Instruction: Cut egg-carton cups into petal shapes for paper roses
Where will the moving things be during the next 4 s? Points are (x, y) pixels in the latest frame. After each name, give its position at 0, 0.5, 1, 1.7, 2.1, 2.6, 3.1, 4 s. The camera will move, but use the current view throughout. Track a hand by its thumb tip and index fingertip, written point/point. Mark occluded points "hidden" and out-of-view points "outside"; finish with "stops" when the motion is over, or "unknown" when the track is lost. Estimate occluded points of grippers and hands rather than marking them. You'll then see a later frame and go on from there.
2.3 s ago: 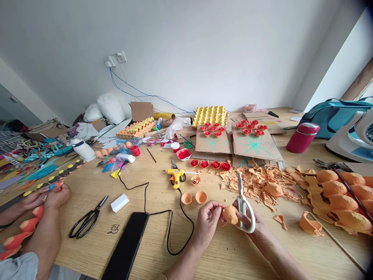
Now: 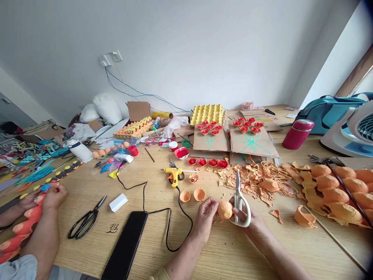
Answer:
white-handled scissors: (239, 199) (240, 199) (241, 199) (256, 193) (262, 191) (245, 193) (245, 194) (230, 207)
orange egg-carton cup: (225, 210) (226, 210) (226, 205) (238, 198) (241, 197) (229, 202) (228, 202) (218, 194)
left hand: (218, 202)/(219, 210) (218, 201)/(220, 208) (221, 205)/(220, 209) (217, 226)/(215, 219) (230, 194)/(231, 194) (228, 202)/(226, 198) (228, 203)/(229, 198) (214, 192)/(216, 190)

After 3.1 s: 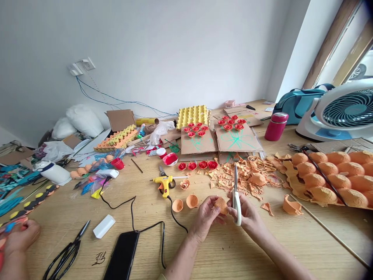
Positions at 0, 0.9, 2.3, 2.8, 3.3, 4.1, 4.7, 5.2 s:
white-handled scissors: (236, 194) (224, 209) (225, 213) stops
orange egg-carton cup: (221, 205) (210, 198) stops
left hand: (221, 206)/(221, 200) (205, 197)/(208, 194) (208, 202)/(207, 190) stops
right hand: (226, 210)/(228, 199) (226, 217)/(226, 215) (225, 219)/(232, 223) (224, 220)/(232, 225) (226, 219)/(232, 222) (226, 218)/(232, 223) stops

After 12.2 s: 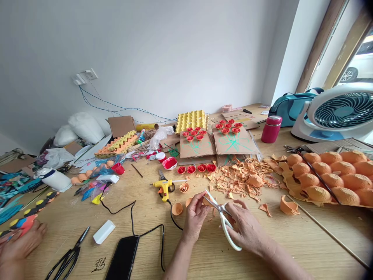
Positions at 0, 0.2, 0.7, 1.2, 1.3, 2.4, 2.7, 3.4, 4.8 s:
left hand: (209, 207)/(206, 193) (210, 207)/(206, 193) (206, 204)/(204, 192) (208, 205)/(206, 195) (208, 205)/(205, 195) (198, 197)/(206, 192) (208, 205)/(205, 192) (213, 208)/(205, 195) (212, 207)/(205, 194)
right hand: (224, 221)/(229, 223) (225, 222)/(230, 224) (224, 221)/(230, 226) (225, 221)/(230, 225) (225, 221)/(230, 225) (224, 212)/(230, 220) (222, 216)/(231, 224) (222, 221)/(225, 222) (222, 221)/(226, 224)

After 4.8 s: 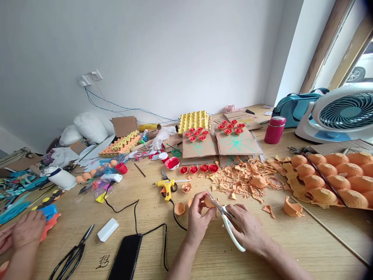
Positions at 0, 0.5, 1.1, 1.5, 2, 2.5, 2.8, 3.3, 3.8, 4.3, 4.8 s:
white-handled scissors: (225, 215) (225, 215) (227, 211) (229, 210) (230, 212) (229, 209) (233, 234) (236, 211) stops
orange egg-carton cup: (209, 201) (210, 202) (207, 198) (207, 200) (206, 205) (192, 193) (192, 204) (215, 220) (217, 223) (217, 223) (217, 220)
left hand: (215, 207)/(208, 194) (215, 207)/(208, 195) (207, 202)/(205, 190) (201, 197)/(206, 190) (200, 201)/(208, 195) (187, 195)/(189, 187) (195, 209)/(191, 197) (223, 233)/(219, 211) (225, 239)/(221, 212) (222, 233)/(222, 218) (223, 232)/(220, 213)
right hand: (225, 221)/(229, 224) (226, 221)/(232, 226) (225, 215)/(232, 223) (227, 215)/(232, 223) (227, 215)/(232, 222) (229, 214)/(236, 220) (236, 238)/(240, 239) (238, 216)/(246, 221) (240, 215)/(245, 217) stops

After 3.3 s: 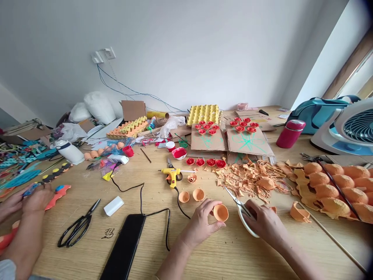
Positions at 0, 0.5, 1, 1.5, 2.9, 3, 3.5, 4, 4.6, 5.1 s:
white-handled scissors: (240, 207) (244, 206) (243, 207) (243, 207) (244, 208) (245, 208) (243, 208) (242, 209) (239, 213) (236, 217)
orange egg-carton cup: (220, 212) (221, 215) (221, 215) (221, 212) (220, 214) (221, 215) (219, 212) (218, 210) (215, 205) (216, 206)
left hand: (227, 225)/(225, 204) (228, 231)/(226, 205) (225, 225)/(226, 211) (225, 225)/(225, 206) (226, 230)/(222, 205) (226, 229)/(223, 206) (224, 224)/(222, 205) (223, 221)/(219, 204) (226, 213)/(219, 198) (223, 215)/(216, 198)
right hand: (242, 212)/(249, 217) (244, 212)/(249, 214) (244, 214)/(248, 216) (244, 214)/(247, 215) (244, 213)/(249, 217) (244, 214)/(249, 218) (244, 213)/(248, 217) (243, 216)/(245, 218) (241, 219)/(243, 222) (238, 223)/(236, 220)

